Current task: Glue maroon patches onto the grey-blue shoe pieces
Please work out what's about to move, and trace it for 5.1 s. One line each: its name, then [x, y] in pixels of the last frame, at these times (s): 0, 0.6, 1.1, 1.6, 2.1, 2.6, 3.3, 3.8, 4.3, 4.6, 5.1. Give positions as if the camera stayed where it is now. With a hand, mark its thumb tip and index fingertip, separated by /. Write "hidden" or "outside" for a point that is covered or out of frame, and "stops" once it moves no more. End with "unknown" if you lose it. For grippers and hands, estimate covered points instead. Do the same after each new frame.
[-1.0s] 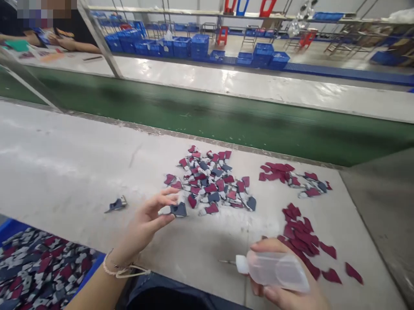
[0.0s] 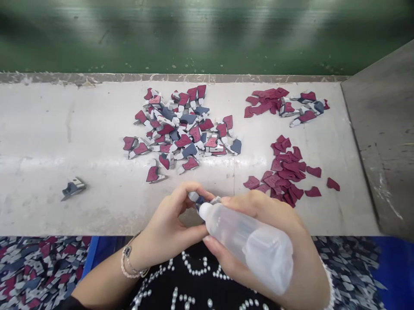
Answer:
clear plastic glue bottle: [248, 243] [263, 249] [255, 257] [257, 262] [265, 272] [267, 267] [273, 262] [275, 263] [278, 263] [280, 262] [281, 260]
grey-blue shoe piece: [201, 201] [202, 206] [201, 204] [202, 205] [202, 207] [203, 208] [201, 206] [202, 208] [202, 208] [203, 210] [199, 207]
left hand: [212, 223]/[207, 198] [213, 222]/[209, 199] [213, 223]/[207, 199] [213, 224]/[208, 200] [208, 221]/[206, 200] [206, 222]/[207, 201] [203, 215]/[203, 199] [204, 217]/[203, 200] [209, 221]/[202, 199] [209, 222]/[204, 202] [206, 218]/[200, 199]
right hand: [208, 237]/[227, 230] [212, 241]/[225, 234] [206, 250]/[223, 242] [210, 250]/[230, 246] [213, 263]/[238, 258] [209, 265]/[245, 251] [227, 254]/[251, 261] [230, 248]/[248, 255] unknown

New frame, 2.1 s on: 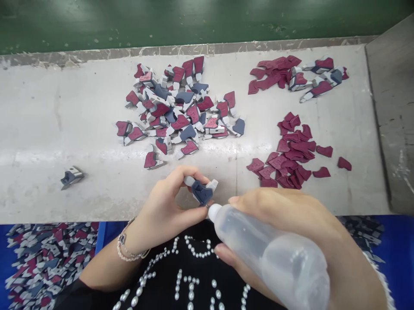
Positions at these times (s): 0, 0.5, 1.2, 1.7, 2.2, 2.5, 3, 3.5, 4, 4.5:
clear plastic glue bottle: [272, 254] [274, 248] [281, 243] [283, 244] [287, 244] [290, 243] [292, 241] [307, 235] [223, 157] [215, 161]
grey-blue shoe piece: [202, 190] [203, 192] [201, 190] [202, 191] [202, 191] [203, 193] [199, 190] [193, 187] [175, 180] [184, 188]
left hand: [209, 204]/[206, 183] [207, 205]/[207, 184] [204, 198]/[202, 182] [204, 200]/[202, 184] [210, 204]/[202, 182] [210, 205]/[204, 185] [207, 202]/[200, 182] [205, 202]/[193, 179] [180, 183]/[174, 174] [191, 192]/[181, 185]
right hand: [214, 245]/[240, 239] [209, 248]/[248, 233] [229, 236]/[256, 242] [232, 230]/[252, 237] unknown

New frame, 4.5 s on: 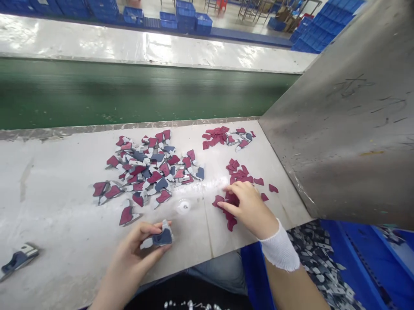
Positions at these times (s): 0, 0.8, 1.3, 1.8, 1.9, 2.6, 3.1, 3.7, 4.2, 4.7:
grey-blue shoe piece: [160, 238] [179, 236] [177, 237] [178, 248] [178, 249] [180, 246] [182, 244] [182, 255] [182, 258] [180, 253]
maroon patch: [220, 201] [183, 240] [180, 238] [181, 252] [181, 253] [182, 251] [179, 252] hidden hidden hidden
left hand: [167, 240]/[158, 236] [182, 244]/[177, 237] [181, 247]/[178, 236] [181, 261]/[178, 250] [181, 262]/[177, 250] [181, 260]/[180, 251] [181, 253]/[184, 241] [187, 267]/[183, 262] [187, 267]/[179, 271] [185, 265]/[177, 270]
right hand: [221, 200]/[223, 196] [188, 236]/[192, 240] [184, 232]/[189, 232] [185, 238]/[182, 247] [184, 240]/[182, 248] [185, 238]/[182, 251] [189, 247]/[181, 247] [193, 254]/[184, 265] [187, 262]/[182, 267] [186, 258]/[176, 257]

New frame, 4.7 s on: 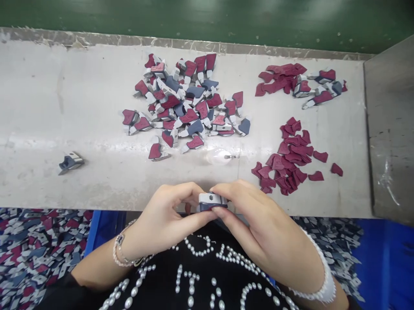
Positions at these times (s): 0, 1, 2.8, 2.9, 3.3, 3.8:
clear plastic glue bottle: [222, 156] [222, 156] [222, 156] [222, 156] [216, 158] [249, 181]
grey-blue shoe piece: [212, 201] [214, 204] [129, 89] hidden hidden hidden
grey-blue shoe piece: [71, 162] [71, 162] [71, 162] [71, 162] [94, 157] [145, 156]
left hand: [217, 213]/[205, 213] [218, 215]/[206, 216] [134, 88]/[131, 82] [103, 112]/[100, 103] [92, 161]/[95, 155] [153, 161]/[141, 147]
right hand: [220, 208]/[209, 203] [217, 209]/[209, 204] [253, 169]/[274, 190] [242, 169]/[246, 172] [211, 164]/[205, 145] [242, 198]/[238, 170]

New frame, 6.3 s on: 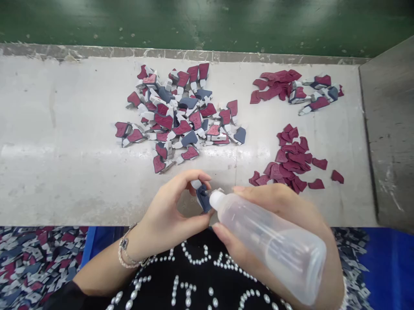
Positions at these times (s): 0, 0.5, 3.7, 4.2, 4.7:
clear plastic glue bottle: [272, 241] [272, 248] [222, 180] stops
grey-blue shoe piece: [204, 196] [205, 198] hidden [161, 244] [176, 222]
maroon patch: hidden hidden [284, 171] [253, 191] [189, 230]
right hand: [204, 217]/[238, 232] [212, 218]/[230, 222] [265, 175]/[263, 166] [248, 203]/[248, 194] [194, 230]/[198, 237]

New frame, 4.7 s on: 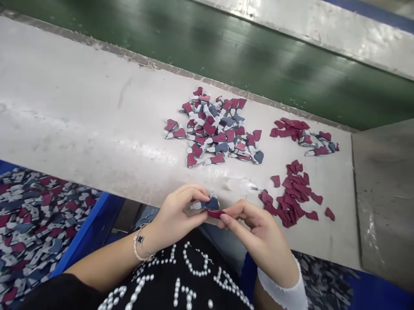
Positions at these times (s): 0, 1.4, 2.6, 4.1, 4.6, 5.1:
grey-blue shoe piece: [208, 204] [216, 212] [224, 225] [218, 219] [213, 217] [199, 146]
maroon patch: [215, 214] [216, 217] [226, 231] hidden hidden [200, 152]
left hand: [206, 210]/[208, 203] [215, 224]/[217, 213] [220, 239]/[226, 227] [218, 225]/[213, 220] [221, 228]/[212, 215] [204, 157]/[198, 141]
right hand: [221, 213]/[222, 221] [224, 211]/[221, 211] [237, 226]/[231, 226] [223, 223]/[217, 223] [220, 227]/[215, 212] [256, 218]/[264, 236]

